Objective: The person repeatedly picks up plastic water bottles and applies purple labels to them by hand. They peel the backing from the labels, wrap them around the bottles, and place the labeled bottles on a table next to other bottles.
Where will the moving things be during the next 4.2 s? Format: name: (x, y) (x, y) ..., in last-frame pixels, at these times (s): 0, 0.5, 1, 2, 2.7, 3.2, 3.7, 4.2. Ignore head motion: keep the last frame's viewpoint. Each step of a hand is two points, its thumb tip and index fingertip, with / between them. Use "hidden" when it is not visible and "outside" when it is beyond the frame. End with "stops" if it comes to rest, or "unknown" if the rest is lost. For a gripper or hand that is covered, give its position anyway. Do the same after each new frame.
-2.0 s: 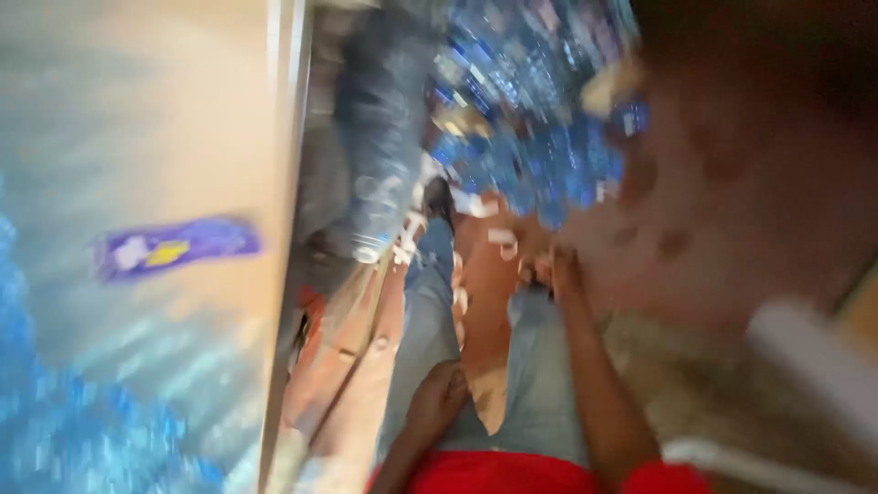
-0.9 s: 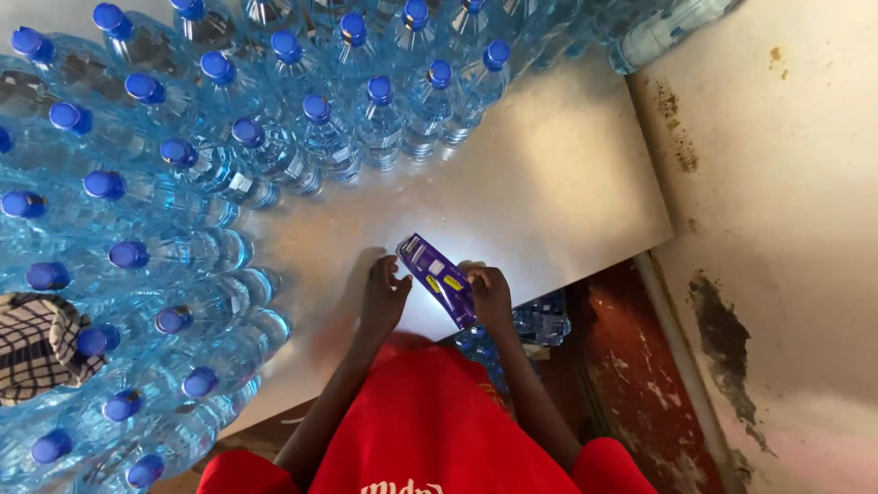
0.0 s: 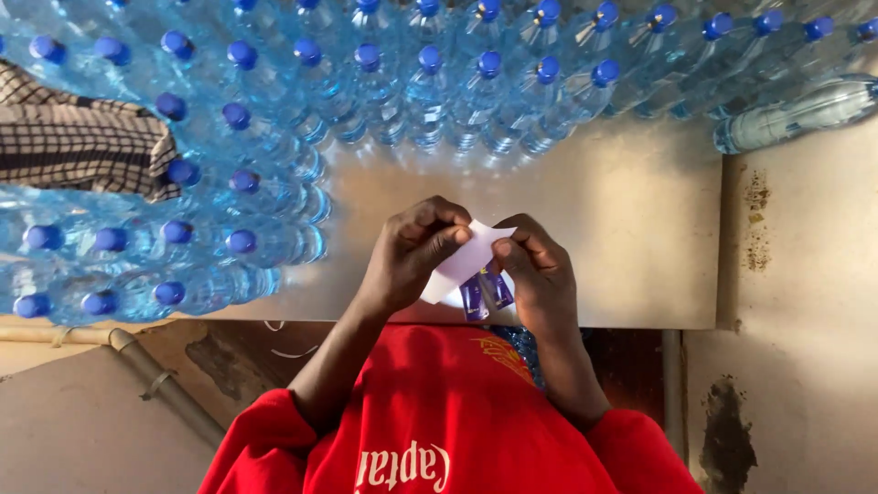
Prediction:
clear water bottle with blue cap: (284, 195) (284, 195) (284, 195) (284, 195) (377, 274) (354, 259) (357, 250) (364, 254)
purple bottle label: (464, 258) (247, 350) (162, 321) (552, 171) (352, 236) (338, 296) (347, 286) (351, 280)
left hand: (466, 230)/(470, 231) (366, 278)/(366, 280) (218, 251)/(211, 233) (323, 344)/(301, 320) (415, 270)/(388, 272) (357, 301)/(362, 300) (360, 305)/(360, 305) (362, 313)/(359, 308)
right hand: (496, 238)/(490, 241) (389, 285)/(423, 242) (373, 328)/(369, 302) (607, 171)/(616, 192) (466, 263)/(478, 240) (420, 307)/(418, 292) (426, 297)/(424, 309) (425, 296)/(422, 307)

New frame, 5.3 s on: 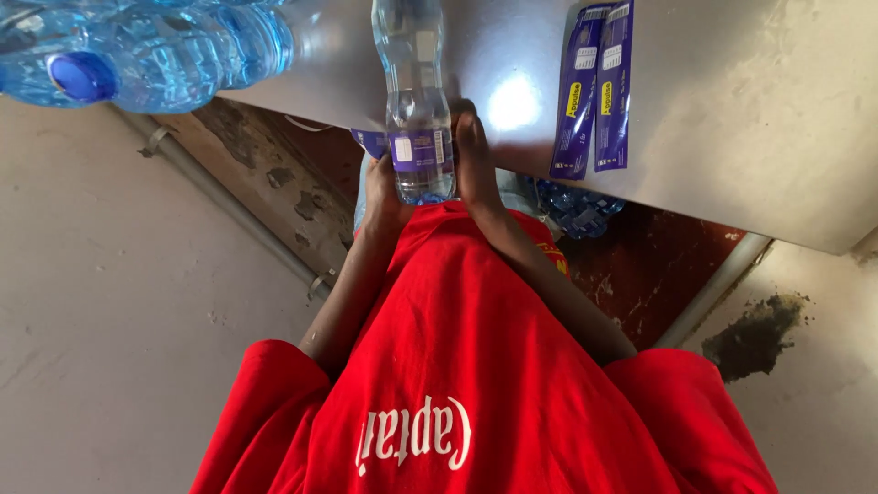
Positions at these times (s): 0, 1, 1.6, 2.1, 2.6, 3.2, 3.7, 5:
clear water bottle with blue cap: (416, 96) (478, 101) (739, 167) outside outside stops
purple bottle label: (418, 150) (472, 180) (665, 180) outside outside stops
purple bottle label: hidden hidden hidden hidden (576, 91) (606, 127) (625, 143) (346, 269)
left hand: (389, 139)/(395, 135) (442, 144)/(445, 134) (626, 183)/(645, 97) (530, 152)/(517, 117) (535, 135)/(521, 102) (610, 68)/(611, 52) (645, 106)/(645, 97) (374, 267)/(378, 255)
right hand: (467, 113)/(441, 117) (517, 58)/(462, 42) (679, 162)/(717, 151) outside (587, 110)/(614, 113) (607, 161)/(596, 153) (596, 177)/(575, 185) (348, 322)/(400, 242)

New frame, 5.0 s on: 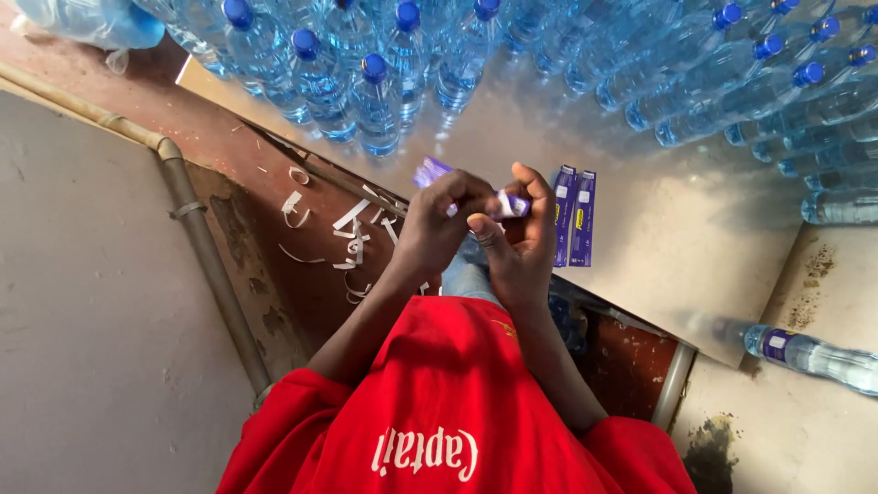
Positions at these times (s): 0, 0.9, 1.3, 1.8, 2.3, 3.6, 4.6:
clear water bottle with blue cap: (377, 110) (377, 110) (377, 110) (377, 110) (377, 110) (511, 165) (522, 164)
purple bottle label: (473, 192) (432, 156) (453, 185) (451, 226) (558, 158) (537, 153) (507, 192)
left hand: (492, 194)/(493, 191) (362, 138)/(364, 136) (436, 172)/(427, 161) (463, 194)/(455, 193) (320, 189)/(320, 196) (501, 239)/(478, 193) (468, 201)/(460, 203)
right hand: (475, 219)/(519, 172) (524, 203)/(506, 217) (474, 226)/(475, 188) (466, 208)/(464, 207) (646, 176)/(642, 177) (540, 215)/(550, 200) (524, 225)/(508, 232)

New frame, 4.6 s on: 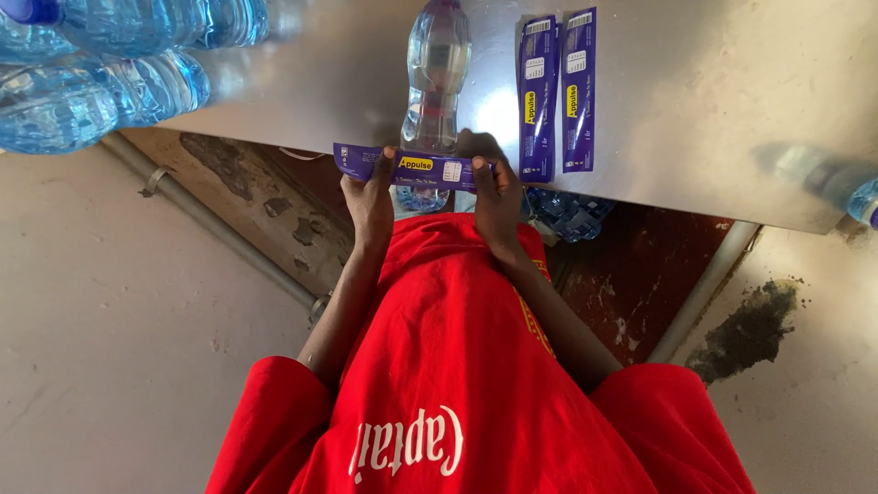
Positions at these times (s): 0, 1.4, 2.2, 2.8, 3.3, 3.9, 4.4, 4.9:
clear water bottle with blue cap: (434, 103) (379, 154) (601, 216) outside outside outside stops
purple bottle label: (416, 166) (387, 189) (505, 255) outside outside outside stops
purple bottle label: (579, 91) (579, 91) (579, 91) (579, 91) (579, 91) (563, 87) (502, 202) (370, 325)
left hand: (394, 149)/(390, 147) (371, 157)/(385, 164) (512, 210)/(510, 140) (360, 77)/(403, 85) (354, 116)/(379, 112) (367, 118)/(393, 115) (494, 119)/(498, 103) (412, 219)/(418, 201)
right hand: (479, 159)/(465, 166) (420, 130)/(421, 128) (476, 163)/(535, 88) outside outside (561, 92)/(578, 93) (517, 167)/(506, 156) (437, 202)/(435, 191)

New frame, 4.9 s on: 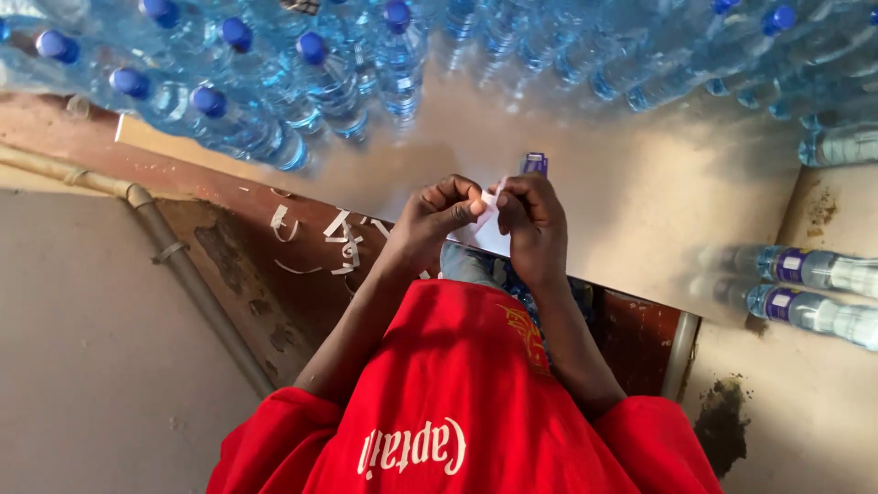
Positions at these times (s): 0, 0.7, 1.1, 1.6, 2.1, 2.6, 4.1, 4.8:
clear water bottle with blue cap: (333, 86) (333, 86) (333, 86) (333, 86) (333, 86) (333, 86) (460, 171) (456, 172)
purple bottle label: (487, 220) (454, 206) (302, 175) (417, 229) (428, 243) (708, 165) (448, 203) (448, 201)
white label backing strip: hidden (462, 227) (433, 252) hidden hidden hidden hidden hidden
left hand: (485, 204)/(484, 201) (451, 183)/(450, 187) (249, 150)/(260, 154) (420, 198)/(418, 187) (438, 214)/(432, 210) (336, 224)/(322, 218) (422, 209)/(421, 213) (419, 216)/(416, 219)
right hand: (503, 194)/(498, 194) (447, 216)/(472, 179) (444, 263)/(450, 248) (425, 205)/(428, 194) (442, 227)/(440, 226) (757, 202)/(735, 209) (482, 230)/(490, 219) (482, 224)/(489, 217)

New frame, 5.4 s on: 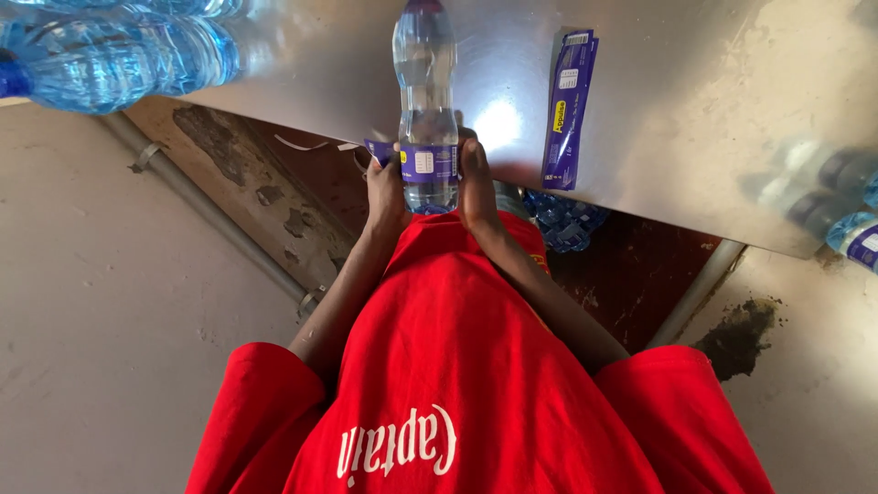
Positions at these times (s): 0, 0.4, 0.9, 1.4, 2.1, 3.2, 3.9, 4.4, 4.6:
clear water bottle with blue cap: (427, 107) (411, 111) (430, 147) (730, 257) outside outside stops
purple bottle label: (425, 162) (406, 169) (421, 203) (583, 279) outside outside stops
purple bottle label: hidden hidden hidden hidden hidden (543, 112) (578, 129) (529, 204) (502, 212)
stack of purple labels: (568, 110) (568, 110) (568, 110) (568, 110) (568, 110) (587, 124) (541, 223) stops
left hand: (400, 146)/(404, 149) (383, 143)/(392, 154) (401, 151)/(412, 152) (572, 214)/(578, 164) (457, 115)/(454, 104) (437, 136)/(432, 123) (415, 154)/(417, 129) (530, 159)/(528, 151) (492, 187)/(497, 178)
right hand: (468, 137)/(447, 124) (454, 159)/(440, 128) (477, 82)/(440, 71) (646, 182)/(629, 131) outside (544, 91)/(559, 88) (599, 129)/(603, 121) (528, 184)/(522, 171) (566, 205)/(558, 172)

